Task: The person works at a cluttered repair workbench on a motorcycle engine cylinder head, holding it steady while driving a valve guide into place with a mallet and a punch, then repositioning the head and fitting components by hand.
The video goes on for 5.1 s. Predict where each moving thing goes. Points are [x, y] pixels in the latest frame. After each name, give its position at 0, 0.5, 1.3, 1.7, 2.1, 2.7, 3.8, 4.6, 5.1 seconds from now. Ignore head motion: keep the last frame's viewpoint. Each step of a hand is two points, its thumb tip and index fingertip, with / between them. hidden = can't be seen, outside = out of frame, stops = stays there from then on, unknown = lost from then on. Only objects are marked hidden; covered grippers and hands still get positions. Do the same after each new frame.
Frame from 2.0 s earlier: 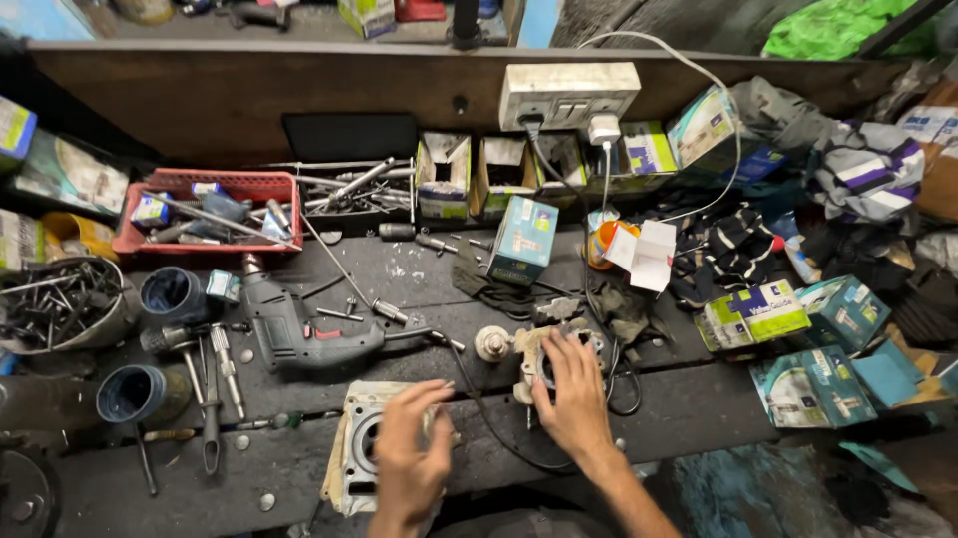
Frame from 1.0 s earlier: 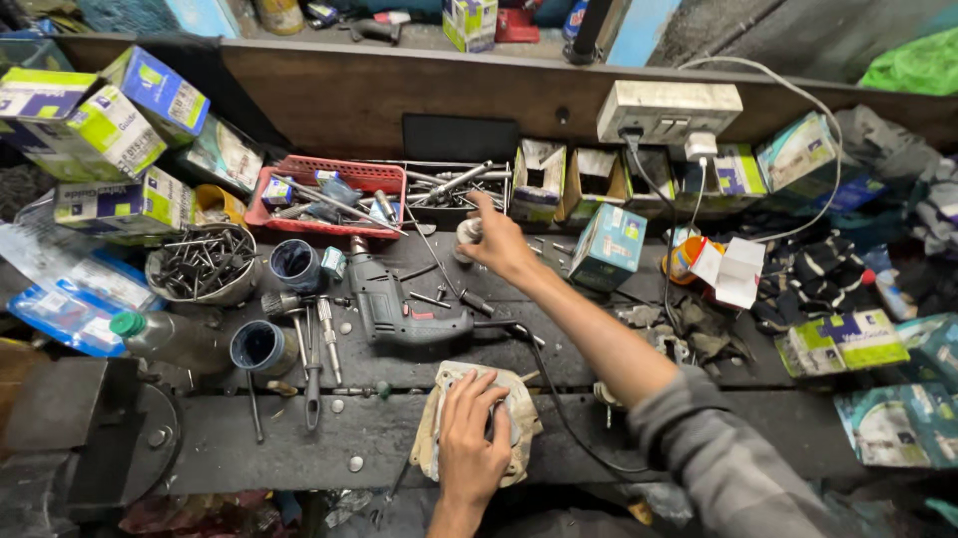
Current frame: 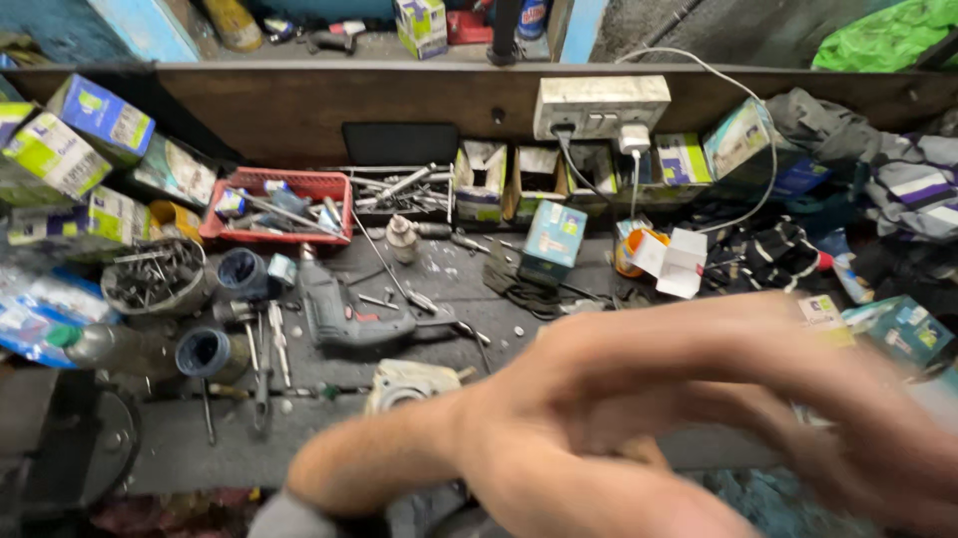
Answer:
left hand: [695, 469]/[776, 468] outside [887, 389]/[867, 357] [619, 435]/[611, 423] [691, 448]/[683, 440] [674, 448]/[669, 442] [622, 454]/[614, 438] [402, 441]/[401, 427] [285, 456]/[277, 431]
right hand: [581, 382]/[581, 359] [600, 416]/[594, 393] [677, 450]/[661, 432] [749, 470]/[726, 470] [722, 434]/[704, 441] [797, 431]/[789, 429] [645, 370]/[643, 334] [539, 386]/[536, 353] [459, 376]/[456, 343]

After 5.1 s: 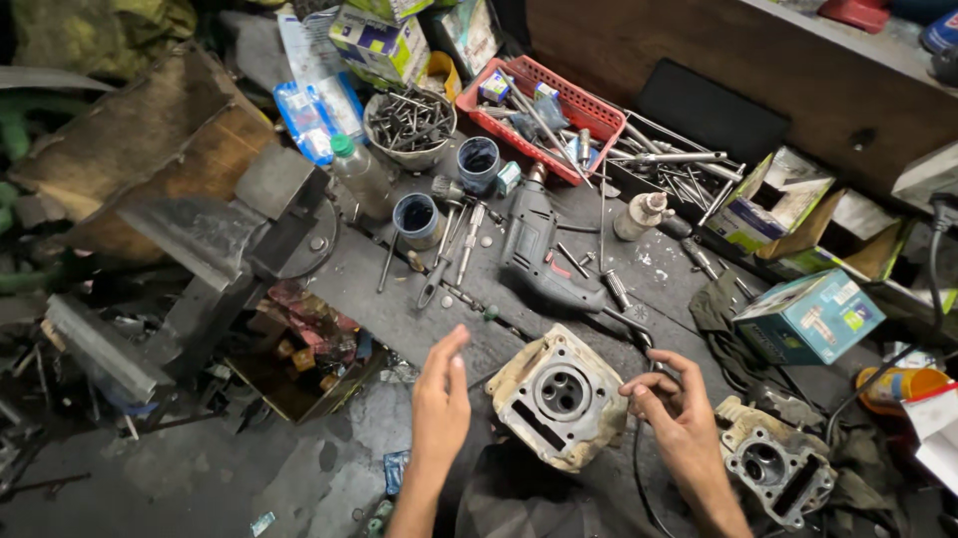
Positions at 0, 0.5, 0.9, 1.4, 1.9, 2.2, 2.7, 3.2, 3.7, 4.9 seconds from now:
large cylinder head: [560, 398] [560, 398] [560, 398] [560, 398] [582, 398] [581, 396] [574, 386] [578, 393] [545, 388] [545, 388]
thin scraper with wooden handle: [404, 254] [404, 254] [433, 282] [863, 432] [900, 508] [896, 506] [893, 524] [836, 499] [824, 515] outside
left hand: [459, 359]/[461, 332] [424, 273]/[400, 252] [463, 303]/[450, 277] [630, 500]/[626, 461] [637, 459]/[583, 379] [613, 465]/[588, 369] [576, 457]/[603, 365] [570, 452]/[591, 354] [522, 442]/[561, 365] [765, 533]/[737, 434]
right hand: [639, 391]/[651, 357] [659, 399]/[669, 374] [682, 420]/[668, 401] [871, 457]/[841, 427] [920, 529]/[895, 518] [902, 528]/[899, 502] [879, 522]/[887, 507] [807, 498]/[827, 492] [803, 513]/[825, 510] outside

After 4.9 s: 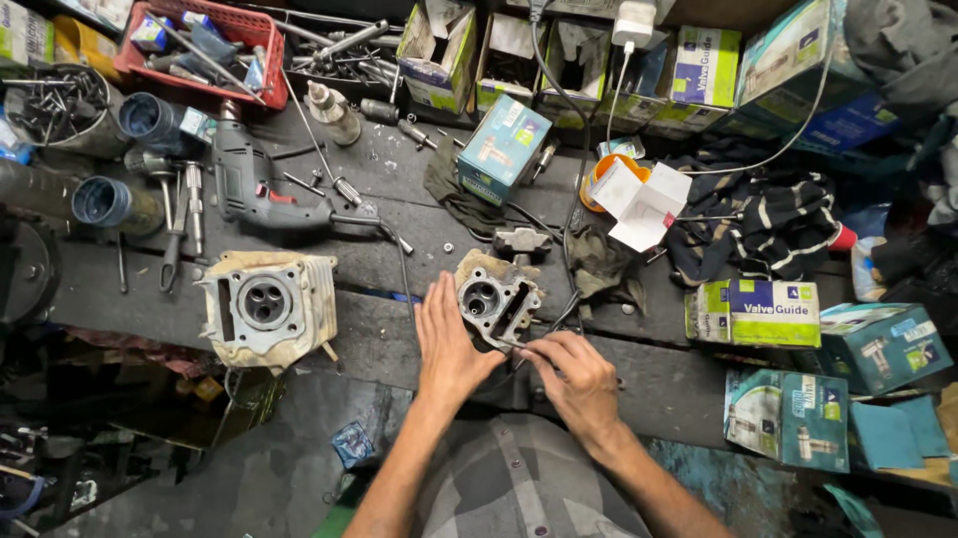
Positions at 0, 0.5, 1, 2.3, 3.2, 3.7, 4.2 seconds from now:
small cylinder head with studs: [494, 300] [495, 304] [496, 305] [462, 281] [465, 276] stops
thin scraper with wooden handle: [524, 350] [523, 354] [528, 343] [493, 315] [504, 292] [505, 289] [513, 287]
left hand: [510, 349]/[444, 276] [504, 348]/[442, 272] [508, 349]/[446, 275] [482, 309]/[406, 252] [480, 303]/[410, 246] stops
right hand: [528, 355]/[534, 346] [528, 340]/[532, 336] [522, 343]/[527, 335] [492, 313]/[493, 308] [497, 303]/[502, 297] stops

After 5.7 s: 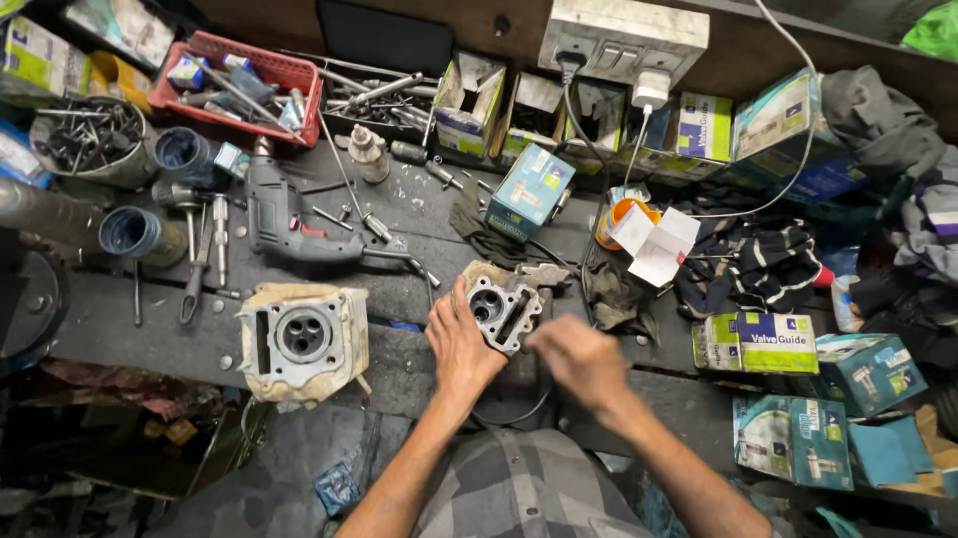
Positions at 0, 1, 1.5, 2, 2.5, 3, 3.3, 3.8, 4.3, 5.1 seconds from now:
thin scraper with wooden handle: [534, 342] [510, 349] [519, 346] [525, 328] [540, 304] [542, 294] [541, 300] [536, 291] [563, 285] [526, 319]
left hand: [516, 334]/[455, 277] [516, 334]/[456, 275] [516, 334]/[456, 275] [514, 335]/[457, 276] [517, 332]/[457, 274] [515, 329]/[458, 274] [516, 328]/[457, 273] [513, 330]/[457, 273] [443, 338]/[461, 264] [493, 374]/[460, 284]
right hand: [541, 333]/[543, 326] [528, 337]/[526, 329] [521, 334]/[526, 325] [527, 330]/[527, 323] [528, 320]/[537, 315] [534, 314]/[543, 309] [531, 315]/[537, 308] [527, 300]/[536, 294] [551, 294]/[557, 289] [518, 330]/[523, 317]

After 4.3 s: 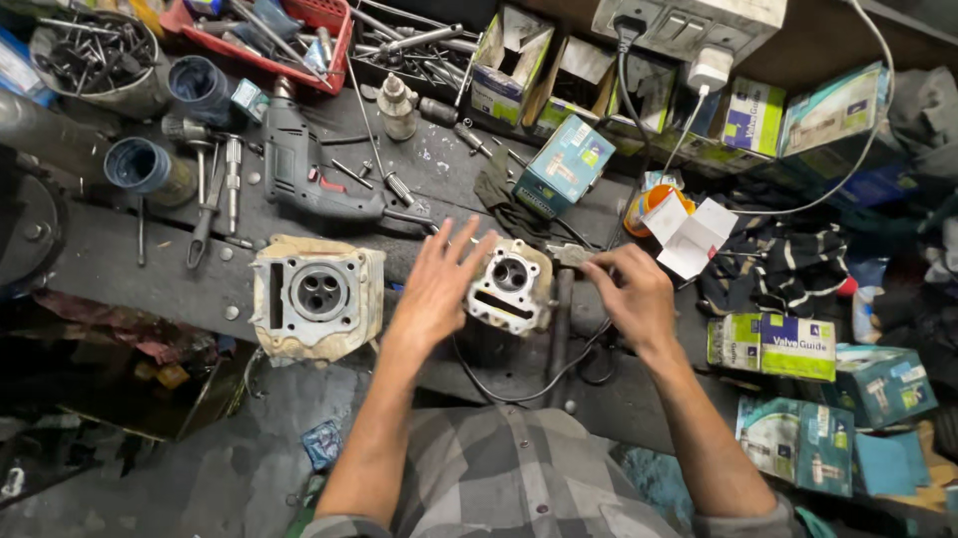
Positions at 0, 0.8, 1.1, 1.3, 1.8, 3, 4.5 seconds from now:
thin scraper with wooden handle: [593, 269] [550, 300] [538, 323] [537, 320] [553, 293] [543, 310] [548, 279]
left hand: [459, 310]/[487, 237] [508, 352]/[484, 258] [506, 352]/[485, 256] [505, 351]/[486, 256] [501, 351]/[488, 255] [521, 331]/[465, 246] [528, 327]/[471, 250]
right hand: [579, 277]/[586, 273] [540, 310]/[547, 298] [537, 317]/[542, 306] [539, 309]/[543, 299] [546, 301]/[554, 290] [552, 301]/[561, 292] [546, 274]/[548, 262]

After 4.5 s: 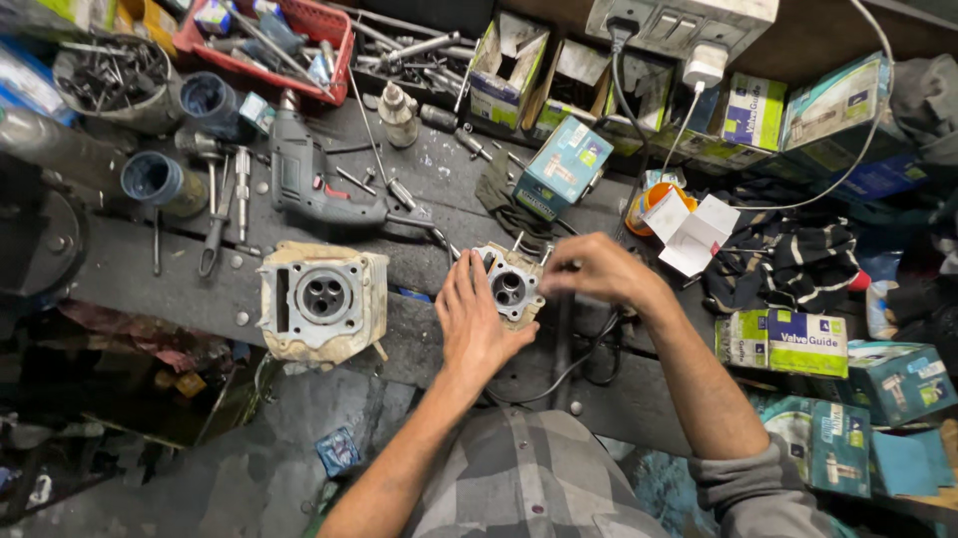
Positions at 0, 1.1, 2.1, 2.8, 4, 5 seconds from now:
small cylinder head with studs: [506, 287] [535, 303] [535, 302] [536, 301] [510, 297] [514, 296]
thin scraper with wooden handle: [551, 279] [578, 309] [568, 328] [600, 308] [578, 331] [564, 323]
left hand: [532, 328]/[472, 252] [493, 324]/[517, 256] [502, 331]/[517, 254] [501, 329]/[518, 253] [455, 284]/[457, 237] [518, 350]/[480, 262]
right hand: [548, 274]/[550, 263] [564, 323]/[565, 313] [568, 325]/[571, 317] [587, 317]/[590, 311] [572, 333]/[581, 328] [560, 325]/[570, 319]

